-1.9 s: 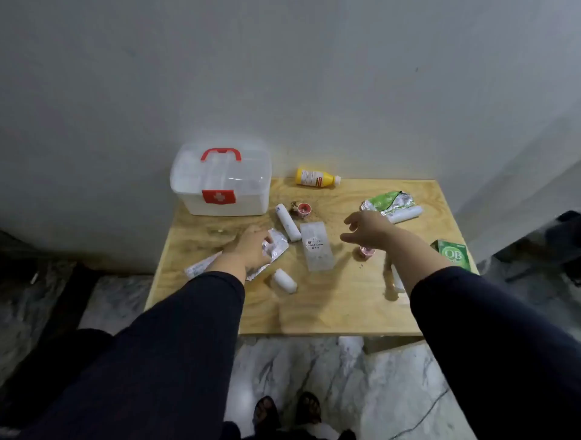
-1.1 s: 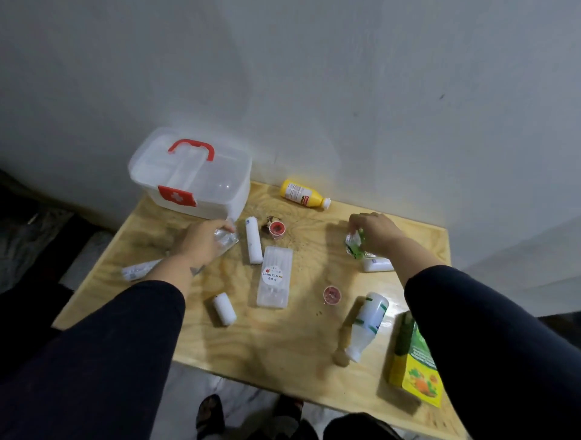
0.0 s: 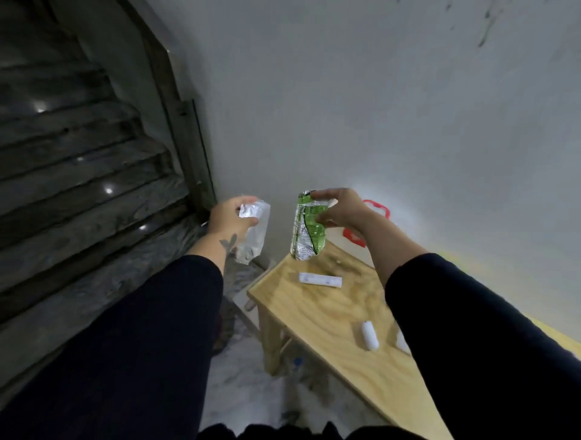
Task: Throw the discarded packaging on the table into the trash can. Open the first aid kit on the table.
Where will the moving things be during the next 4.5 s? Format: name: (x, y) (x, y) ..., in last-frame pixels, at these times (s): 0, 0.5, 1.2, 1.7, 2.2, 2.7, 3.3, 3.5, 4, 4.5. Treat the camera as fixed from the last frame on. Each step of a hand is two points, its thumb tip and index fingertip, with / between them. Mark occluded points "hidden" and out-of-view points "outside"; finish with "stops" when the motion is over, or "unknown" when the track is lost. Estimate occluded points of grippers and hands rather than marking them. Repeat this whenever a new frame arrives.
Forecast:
silver foil wrapper: (252, 230) (138, 273) (157, 307) hidden hidden hidden hidden hidden hidden hidden
green foil wrapper: (309, 226) (164, 256) (167, 291) hidden hidden hidden hidden hidden hidden hidden
first aid kit with clear hinged lid: (363, 231) (363, 231) (363, 231) (363, 231) (363, 231) (363, 231) (365, 225) (364, 226) (360, 222) (368, 217)
left hand: (255, 221)/(256, 200) (141, 263)/(140, 247) (151, 298)/(155, 293) (159, 290)/(163, 287) (190, 226)/(202, 222) (306, 225)/(323, 205) (337, 222)/(361, 203) (339, 222)/(360, 203) (344, 210)/(364, 190) (368, 168)/(384, 160)
right hand: (320, 224)/(311, 200) (177, 252)/(173, 237) (177, 287)/(173, 283) (175, 287)/(177, 279) (209, 225)/(214, 213) (336, 235)/(344, 211) (352, 249)/(366, 221) (353, 247)/(362, 225) (357, 227)/(376, 199) (371, 237)/(406, 234)

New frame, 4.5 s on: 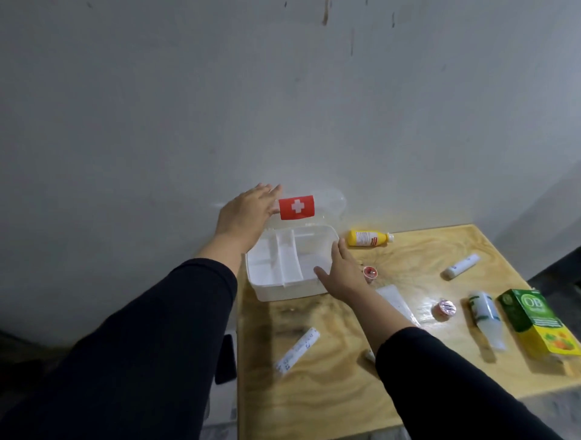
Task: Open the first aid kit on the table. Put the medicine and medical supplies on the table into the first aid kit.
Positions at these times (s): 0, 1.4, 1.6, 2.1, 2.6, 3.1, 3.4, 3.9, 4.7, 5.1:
green and yellow medicine box: (539, 323) (539, 323) (535, 321) (534, 273) (406, 234) (328, 254) (311, 261) (322, 277) stops
clear flat plastic case: (396, 303) (396, 303) (396, 303) (396, 303) (396, 303) (396, 303) (396, 303) (396, 303) (399, 300) (352, 247)
left hand: (270, 200)/(277, 180) (512, 322)/(518, 304) (525, 319)/(528, 304) (502, 280)/(495, 264) (364, 251)/(358, 240) (312, 277)/(288, 251) (307, 279)/(284, 250) stops
right hand: (315, 264)/(338, 237) (554, 353)/(570, 339) (545, 352)/(561, 338) (552, 299)/(552, 281) (418, 244)/(411, 223) (333, 255)/(323, 238) (313, 263)/(300, 250) (333, 250)/(323, 240) (398, 317)/(405, 297) (363, 260)/(358, 236)

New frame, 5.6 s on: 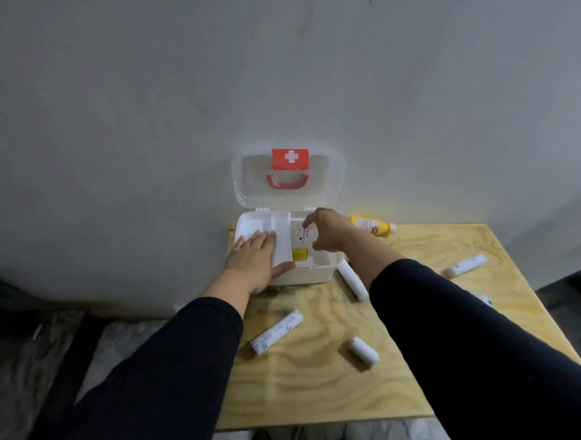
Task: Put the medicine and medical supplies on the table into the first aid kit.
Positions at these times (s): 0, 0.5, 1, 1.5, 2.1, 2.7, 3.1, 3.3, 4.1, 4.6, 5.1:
yellow bottle with white cap: (373, 226) (373, 226) (373, 226) (373, 226) (373, 226) (373, 226) (373, 226) (373, 226) (369, 225) (383, 228) (338, 221)
white wrapped bandage roll: (353, 281) (353, 281) (353, 281) (353, 281) (354, 282) (355, 282) (367, 252) (359, 261) (357, 283) stops
left hand: (293, 259)/(272, 227) (291, 258)/(272, 228) (284, 254)/(270, 229) (278, 238)/(284, 194) (299, 200)/(285, 154) (294, 254)/(275, 222) (296, 255)/(276, 228) stops
right hand: (315, 243)/(304, 224) (294, 238)/(292, 228) (314, 227)/(310, 203) (314, 223)/(305, 200) (307, 259)/(308, 236) (351, 289)/(353, 275) (375, 269)/(377, 254) (365, 272)/(367, 259) (394, 241)/(384, 224) (396, 214)/(389, 207) (346, 200)/(343, 192)

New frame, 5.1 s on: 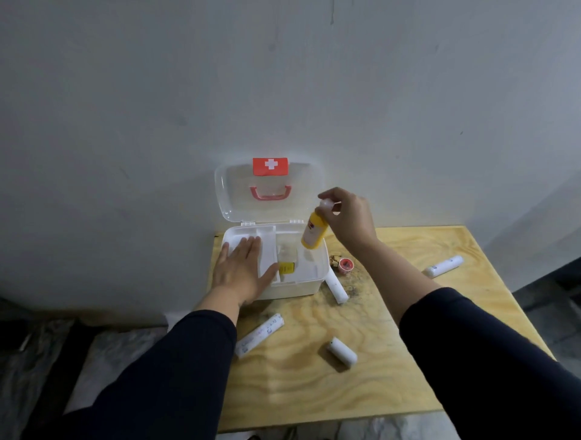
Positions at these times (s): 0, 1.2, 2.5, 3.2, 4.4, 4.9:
yellow bottle with white cap: (317, 226) (308, 244) stops
white bottle with green label: hidden (477, 316) (356, 239) (312, 264) stops
white wrapped bandage roll: (444, 267) (444, 267) (444, 267) (444, 267) (427, 267) (362, 256)
left hand: (275, 259)/(256, 233) (438, 306)/(431, 282) (326, 256)/(308, 222) (301, 263)/(274, 236) (379, 261)/(369, 251) (334, 237)/(326, 227)
right hand: (321, 206)/(319, 198) (458, 314)/(462, 304) (353, 210)/(357, 203) (311, 253)/(315, 248) (432, 258)/(422, 251) (365, 254)/(351, 246)

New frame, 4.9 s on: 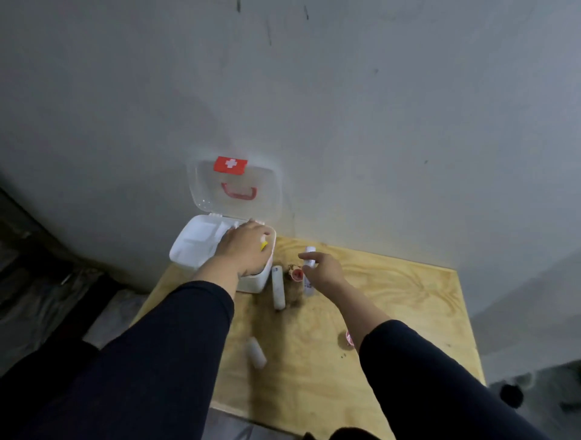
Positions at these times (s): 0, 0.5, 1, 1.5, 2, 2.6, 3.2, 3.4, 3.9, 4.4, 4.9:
white wrapped bandage roll: (278, 288) (271, 264) (264, 235) (220, 231) (223, 242) (226, 255) stops
white wrapped bandage roll: (310, 269) (281, 270) (281, 231) (232, 227) (235, 240) (236, 258) stops
long printed bandage roll: (190, 313) (190, 313) (190, 313) (190, 313) (190, 313) (190, 313) (190, 313) (186, 313) (180, 320) (180, 265) (222, 240)
short white gauze roll: (257, 353) (257, 353) (257, 353) (257, 353) (257, 353) (257, 353) (254, 347) (233, 334) (185, 304) (181, 257) (190, 242)
left hand: (269, 239)/(271, 231) (219, 262)/(211, 229) (208, 259)/(204, 233) (206, 257)/(201, 233) (207, 260)/(202, 234) (183, 260)/(190, 243) (164, 334)/(174, 315) (160, 334)/(169, 315) (141, 310)/(153, 293) (151, 266)/(162, 242) (193, 255)/(191, 218)
right hand: (307, 267)/(299, 256) (272, 276)/(270, 273) (260, 240)/(271, 212) (220, 244)/(221, 219) (228, 253)/(230, 218) (223, 261)/(223, 240) (244, 355)/(238, 343) (242, 361)/(235, 346) (181, 318)/(174, 308) (155, 252)/(176, 247) (208, 224)/(229, 225)

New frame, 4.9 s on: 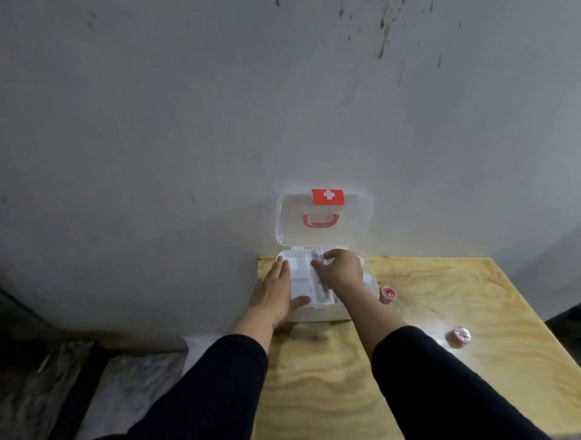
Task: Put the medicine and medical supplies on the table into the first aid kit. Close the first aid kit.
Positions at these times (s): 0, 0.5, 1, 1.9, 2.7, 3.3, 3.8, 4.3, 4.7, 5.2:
short white gauze roll: (313, 281) (304, 267) (299, 276) (291, 291) stops
small red tape roll: (389, 294) (389, 294) hidden hidden (389, 293) (387, 249) (313, 251) (287, 261) stops
small red tape roll: (461, 336) (461, 336) (461, 336) (455, 332) hidden hidden hidden (298, 248) (300, 268) (299, 271)
left hand: (309, 294)/(284, 256) (309, 305)/(281, 260) (313, 297)/(300, 258) (433, 308)/(413, 289) (391, 271)/(374, 252) (361, 273)/(339, 251) (324, 298)/(284, 253) (317, 305)/(286, 260) (296, 288)/(279, 260) (309, 291)/(282, 256)
right hand: (314, 259)/(325, 256) (305, 267)/(298, 252) (327, 277)/(318, 260) (456, 339)/(445, 321) (394, 290)/(383, 285) (390, 244)/(379, 239) (314, 249)/(304, 247) (294, 252)/(287, 243) (300, 272)/(294, 266) (302, 259)/(299, 243)

